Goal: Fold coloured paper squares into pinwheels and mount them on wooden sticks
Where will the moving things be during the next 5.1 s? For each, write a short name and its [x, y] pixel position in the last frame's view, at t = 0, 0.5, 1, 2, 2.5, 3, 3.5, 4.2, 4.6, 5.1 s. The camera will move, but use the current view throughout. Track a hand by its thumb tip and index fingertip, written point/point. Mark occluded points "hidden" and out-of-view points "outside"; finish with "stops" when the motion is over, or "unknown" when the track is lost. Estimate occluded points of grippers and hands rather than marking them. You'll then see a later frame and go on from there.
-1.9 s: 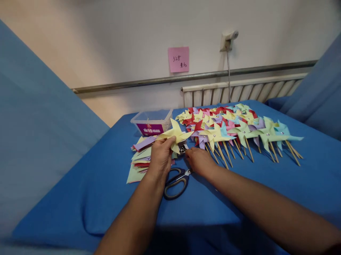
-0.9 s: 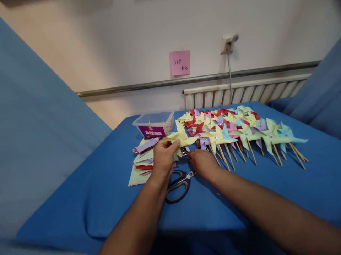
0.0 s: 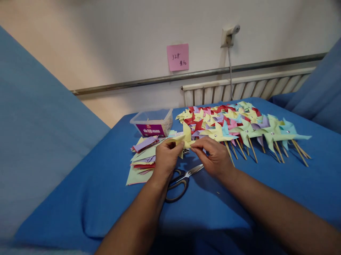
yellow paper pinwheel: [185, 140] [191, 140] [191, 141] [191, 140] [192, 140] [194, 142] stops
left hand: [186, 142]/[184, 140] [191, 145]/[189, 143] [192, 145]/[191, 146] [192, 145]/[190, 145] [191, 147]/[191, 143] [192, 147]/[190, 144] stops
right hand: [194, 148]/[190, 149] [194, 144]/[192, 146] [196, 144]/[194, 146] [195, 144]/[194, 147] [192, 145]/[196, 138] [193, 146]/[193, 145] stops

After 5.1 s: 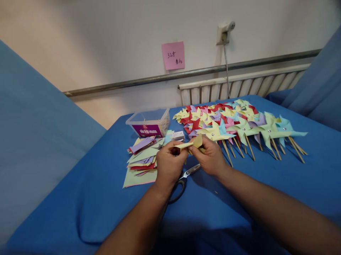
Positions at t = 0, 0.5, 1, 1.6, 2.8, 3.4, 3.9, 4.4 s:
yellow paper pinwheel: [192, 143] [192, 143] [190, 142] [191, 141] [175, 138] [177, 143] [189, 155] [177, 152]
left hand: [187, 148]/[186, 147] [188, 148]/[187, 147] [190, 146]/[186, 145] [190, 145]/[185, 142] [178, 139]/[176, 139] [182, 144]/[180, 142] [189, 152]/[188, 149] [189, 148]/[191, 151]
right hand: [190, 146]/[189, 146] [191, 145]/[190, 145] [189, 145]/[189, 144] [191, 141]/[193, 144] [179, 162]/[175, 144] [189, 148]/[181, 143] unknown

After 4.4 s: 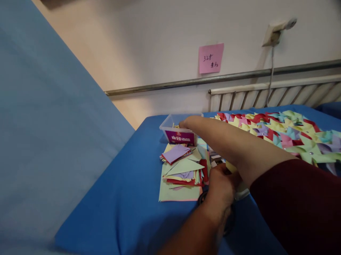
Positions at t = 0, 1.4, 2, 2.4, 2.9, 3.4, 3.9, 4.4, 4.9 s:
yellow paper pinwheel: [231, 167] [223, 149] [234, 153] [233, 155] [236, 153] [236, 153] [237, 153] stops
wooden stick: hidden [254, 206] [261, 201] [256, 201] stops
left hand: [255, 168]/[249, 169] [225, 150]/[218, 148] [237, 155]/[225, 152] [237, 156]/[227, 153] [237, 157]/[229, 156] [236, 158]/[228, 158] [236, 159]/[229, 160] [238, 159]/[233, 162] [242, 159]/[232, 156]
right hand: [179, 127]/[184, 128] [240, 180]/[227, 183] [248, 167]/[242, 172] [241, 168]/[239, 172] [243, 170]/[240, 172] [242, 170]/[241, 173] [242, 171]/[242, 173] [241, 172]/[243, 175] [242, 171]/[245, 175]

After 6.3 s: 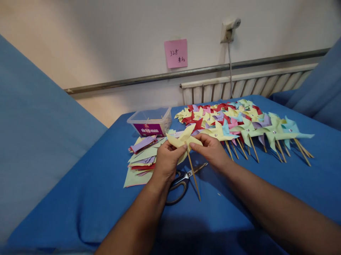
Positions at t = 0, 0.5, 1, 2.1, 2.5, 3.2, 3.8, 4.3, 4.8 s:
yellow paper pinwheel: [185, 141] [185, 139] [186, 136] [181, 134] [183, 134] [184, 136] stops
wooden stick: [193, 174] [193, 173] [192, 169] [193, 166] [194, 166] [194, 170] [194, 174] stops
left hand: [190, 145]/[183, 140] [191, 144]/[184, 140] [190, 140]/[185, 136] [186, 137]/[183, 135] [187, 138]/[183, 135] [189, 140]/[186, 136] stops
right hand: [189, 144]/[190, 142] [187, 143]/[190, 144] [186, 139]/[188, 139] [182, 133]/[189, 138] [184, 136]/[188, 138] [186, 139]/[190, 141] stops

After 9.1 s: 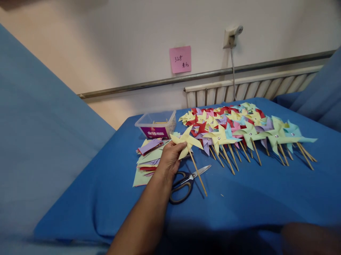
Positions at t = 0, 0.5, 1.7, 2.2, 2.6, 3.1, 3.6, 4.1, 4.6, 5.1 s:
yellow paper pinwheel: [186, 140] [188, 140] [193, 144] [193, 144] [193, 144] [186, 141] [180, 136] [189, 130] [182, 135] [187, 142]
wooden stick: [197, 171] [198, 172] [200, 179] [199, 180] [199, 180] [195, 177] [195, 165] [197, 160] [192, 165] [188, 176]
left hand: [190, 144]/[187, 140] [191, 144]/[188, 140] [196, 147]/[193, 141] [196, 147]/[192, 142] [197, 149]/[193, 141] [190, 143]/[186, 140] [183, 138]/[178, 135] [174, 134]/[172, 133] [183, 137]/[180, 135] [189, 141]/[186, 138]

